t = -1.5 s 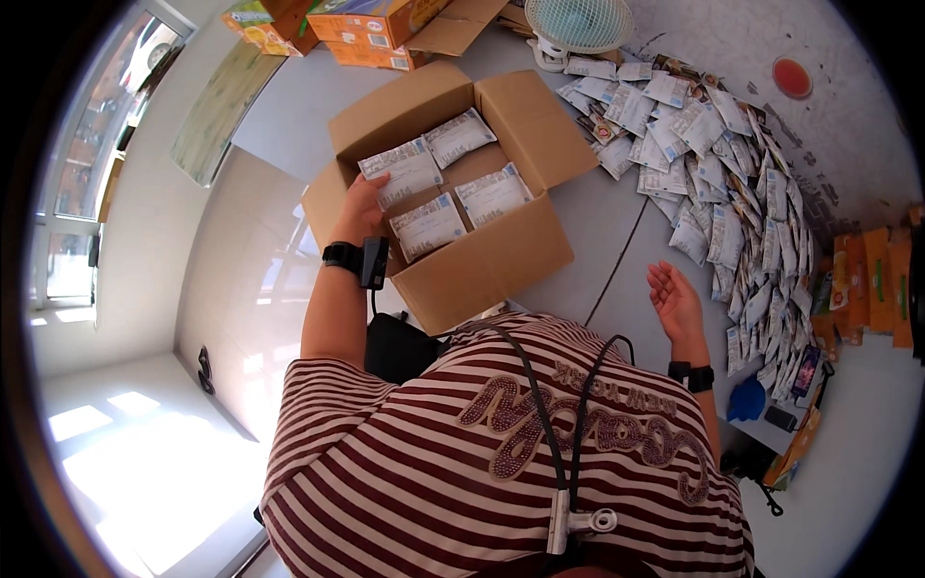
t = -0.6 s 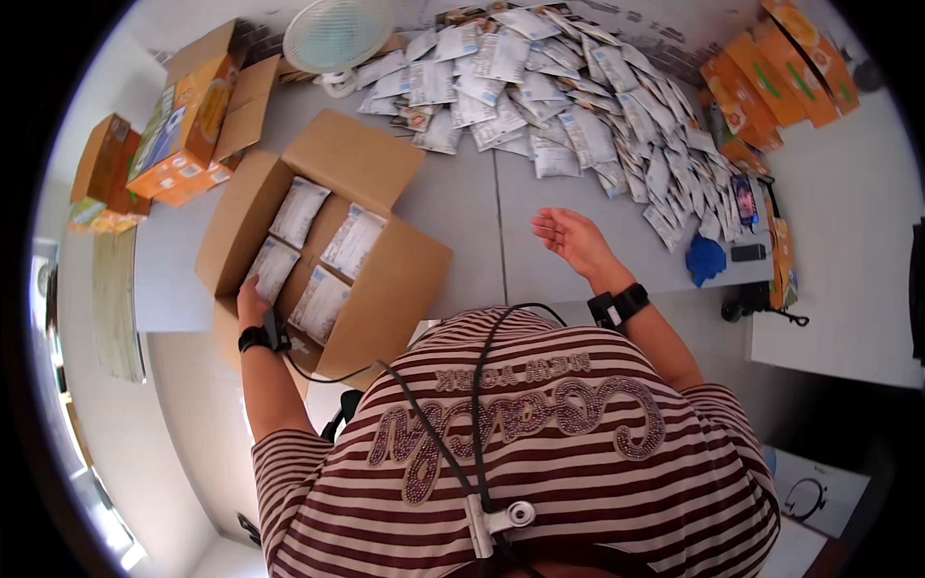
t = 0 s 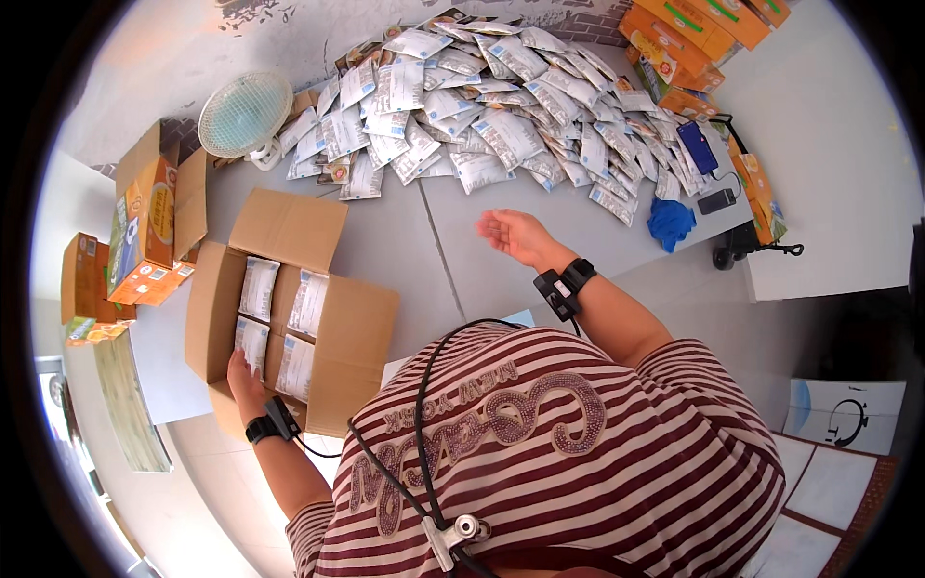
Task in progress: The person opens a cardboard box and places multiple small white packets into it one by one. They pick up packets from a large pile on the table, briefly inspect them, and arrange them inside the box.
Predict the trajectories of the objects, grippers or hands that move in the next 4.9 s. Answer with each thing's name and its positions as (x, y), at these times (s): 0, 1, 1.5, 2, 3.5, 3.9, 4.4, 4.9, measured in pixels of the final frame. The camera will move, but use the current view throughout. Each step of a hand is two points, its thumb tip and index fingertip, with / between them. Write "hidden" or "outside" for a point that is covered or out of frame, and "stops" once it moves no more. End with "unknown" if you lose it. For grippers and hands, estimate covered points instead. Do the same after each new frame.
white packet: (509, 139) (508, 131) (514, 133) (447, 228) (299, 311) (302, 311) (302, 312) (309, 293)
left hand: (238, 350)/(241, 350) (296, 374)/(301, 361) (304, 358)/(311, 345) (350, 315)/(363, 301) (298, 304)/(305, 298) (302, 305)/(308, 302) (310, 326)/(289, 322) (319, 315)/(295, 273)
right hand: (497, 212)/(485, 216) (513, 142)/(510, 154) (520, 152)/(520, 152) (479, 220)/(467, 218) (481, 228)/(462, 233) (478, 225)/(459, 231) (478, 225)/(459, 231) (489, 238)/(470, 241)

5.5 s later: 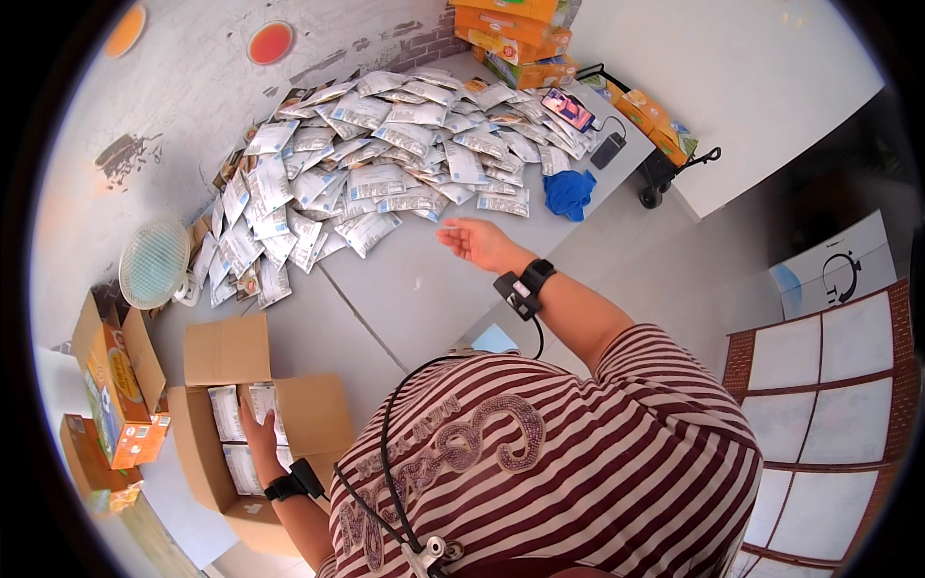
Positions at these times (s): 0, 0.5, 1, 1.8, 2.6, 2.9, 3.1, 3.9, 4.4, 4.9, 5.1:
white packet with brown and orange front: (429, 92) (429, 92) (429, 92) (429, 92) (425, 77) (409, 104) (387, 156) (339, 326) (344, 332) (347, 321) (338, 329)
left hand: (270, 414)/(241, 395) (282, 394)/(252, 384) (295, 442)/(265, 434) (309, 444)/(276, 437) (310, 447)/(280, 441) (296, 410)/(271, 397) (299, 367)/(289, 354) (320, 348)/(332, 328) (329, 357)/(328, 330) (307, 367)/(285, 331) (288, 368)/(304, 345)
right hand: (457, 219)/(447, 225) (533, 148)/(535, 147) (543, 129)/(562, 125) (479, 93)/(477, 101) (438, 72)/(437, 77) (431, 100)/(425, 102) (411, 146)/(406, 148) (360, 312)/(365, 312) (353, 284)/(349, 316) (353, 300)/(342, 299) (346, 309)/(331, 306)

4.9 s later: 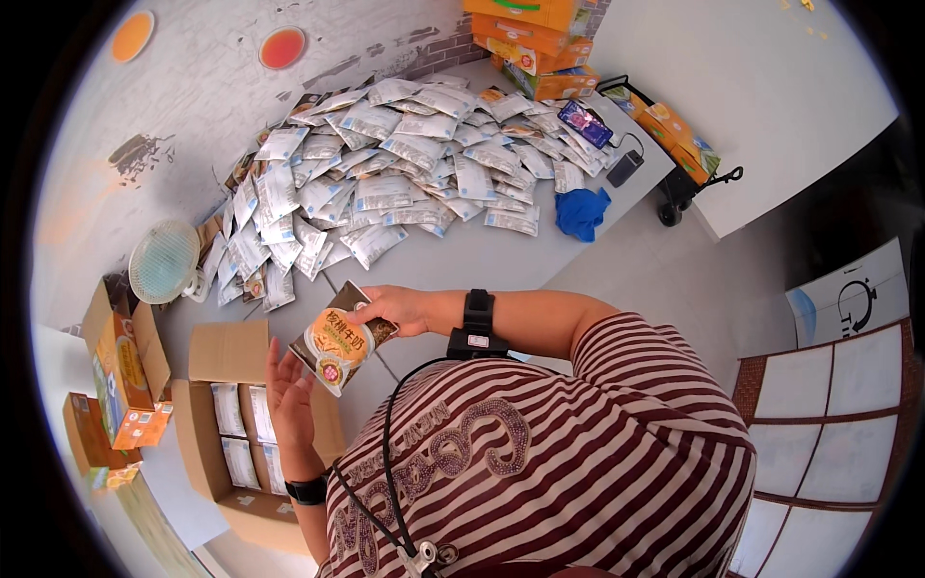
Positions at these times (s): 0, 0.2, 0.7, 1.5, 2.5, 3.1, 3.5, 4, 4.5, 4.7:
white packet with brown and orange front: (343, 338) (333, 346) (329, 367) (301, 390) (231, 431) (227, 406) stops
left hand: (300, 381)/(282, 343) (283, 379)/(301, 358) (288, 386)/(308, 369) (286, 406)/(325, 390) (226, 435)/(230, 428) (223, 409)/(229, 402) (216, 419)/(223, 412) (234, 453)/(238, 447) (277, 518)/(275, 505) (304, 544)/(301, 531)
right hand: (348, 318)/(339, 315) (340, 328)/(328, 322) (330, 342)/(322, 340) (314, 361)/(296, 369) (341, 312)/(334, 319) (353, 326)/(346, 333) (353, 330)/(348, 337) (360, 286)/(353, 293) (308, 212)/(307, 220) (295, 206)/(294, 216)

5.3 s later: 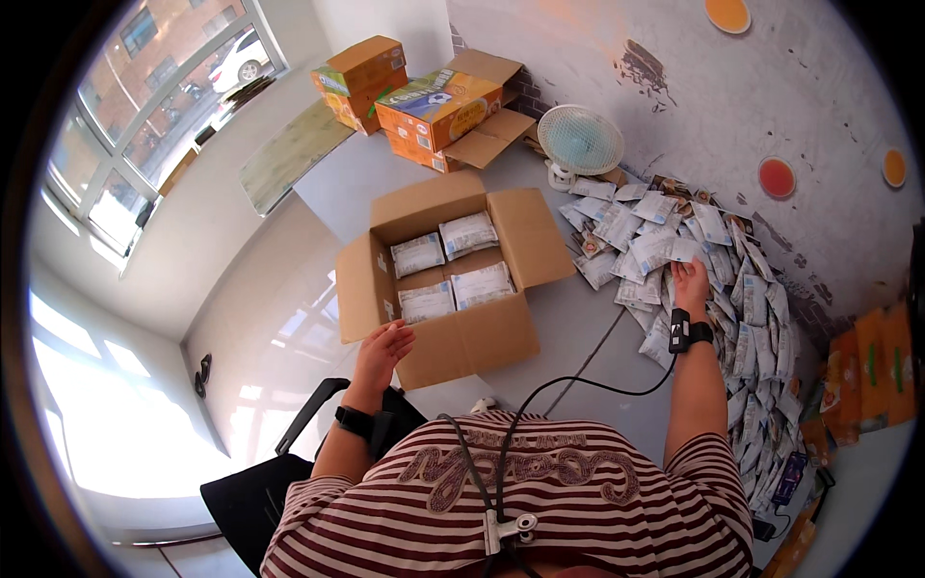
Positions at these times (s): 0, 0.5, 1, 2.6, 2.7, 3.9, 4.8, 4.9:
white packet: (658, 249) (582, 302) (483, 308) (420, 252) (423, 253) (415, 252) stops
white packet: hidden hidden hidden hidden hidden (705, 281) (686, 319) (666, 328)
left hand: (391, 325)/(402, 322) (481, 296)/(500, 302) (467, 303)/(480, 292) (411, 246)/(400, 242) (415, 246)/(405, 240) (361, 343)/(361, 333) (437, 315)/(443, 306) (465, 315)/(474, 309)
right hand: (695, 259)/(688, 259) (634, 298)/(614, 290) (575, 307)/(557, 312) (623, 359)/(608, 359) (624, 361)/(609, 360) (714, 291)/(703, 293) (695, 337)/(687, 326) (682, 349)/(672, 335)

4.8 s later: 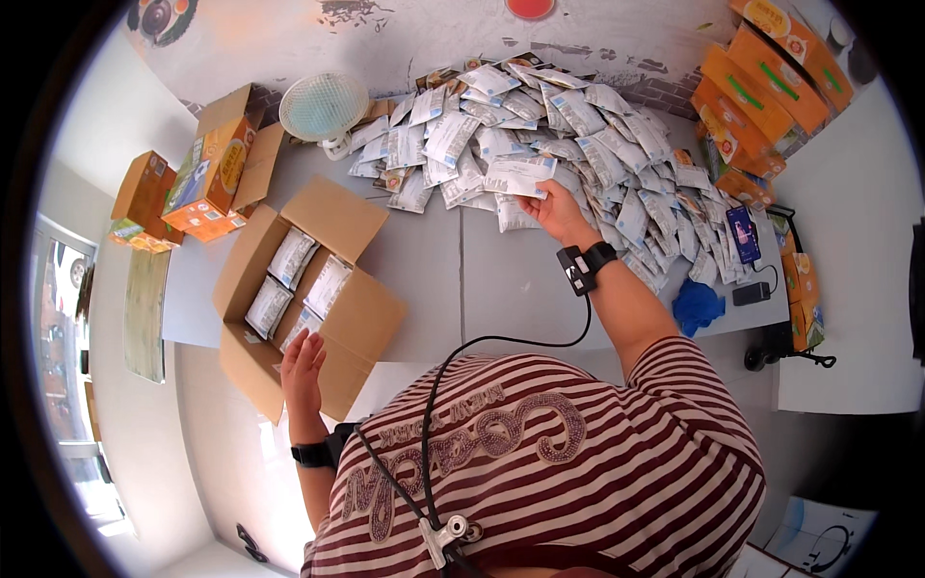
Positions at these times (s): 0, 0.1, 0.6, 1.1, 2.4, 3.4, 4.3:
white packet: (519, 175) (502, 196) (426, 287) (408, 305) (299, 325) (311, 338) hidden
left hand: (304, 343)/(307, 332) (321, 326)/(329, 314) (403, 312)/(419, 298) (396, 342)/(406, 326) (291, 322)/(300, 306) (302, 336)/(298, 319) (305, 318)/(310, 307)
right hand: (540, 183)/(526, 180) (530, 203)/(514, 197) (463, 288)/(445, 285) (449, 303)/(435, 303) (490, 250)/(476, 262) (491, 253)/(476, 264) (587, 208)/(574, 213)

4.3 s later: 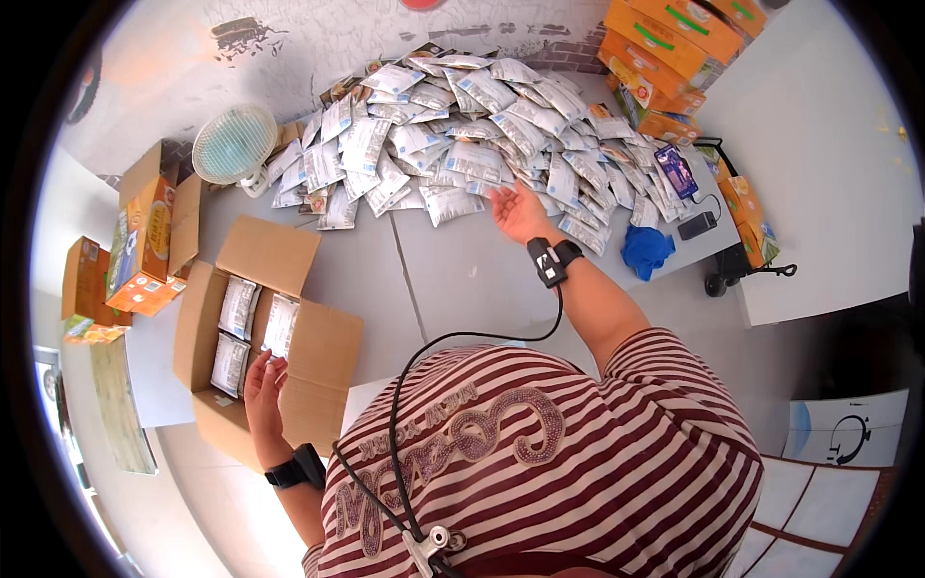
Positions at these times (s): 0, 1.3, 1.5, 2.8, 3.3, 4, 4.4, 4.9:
white packet: hidden (517, 148) (503, 165) (375, 332) (359, 324) (239, 313) (244, 301) (244, 303)
left hand: (268, 365)/(270, 352) (296, 381)/(300, 367) (302, 369)/(307, 354) (351, 339)/(364, 322) (330, 332)/(342, 315) (226, 328)/(230, 318) (226, 309)/(230, 301) (222, 306)/(231, 301)
right hand: (516, 182)/(504, 190) (538, 160)/(532, 159) (529, 177)/(526, 176) (385, 284)/(380, 296) (381, 270)/(371, 280) (431, 256)/(422, 263) (455, 263)/(443, 268) (458, 266)/(447, 271)

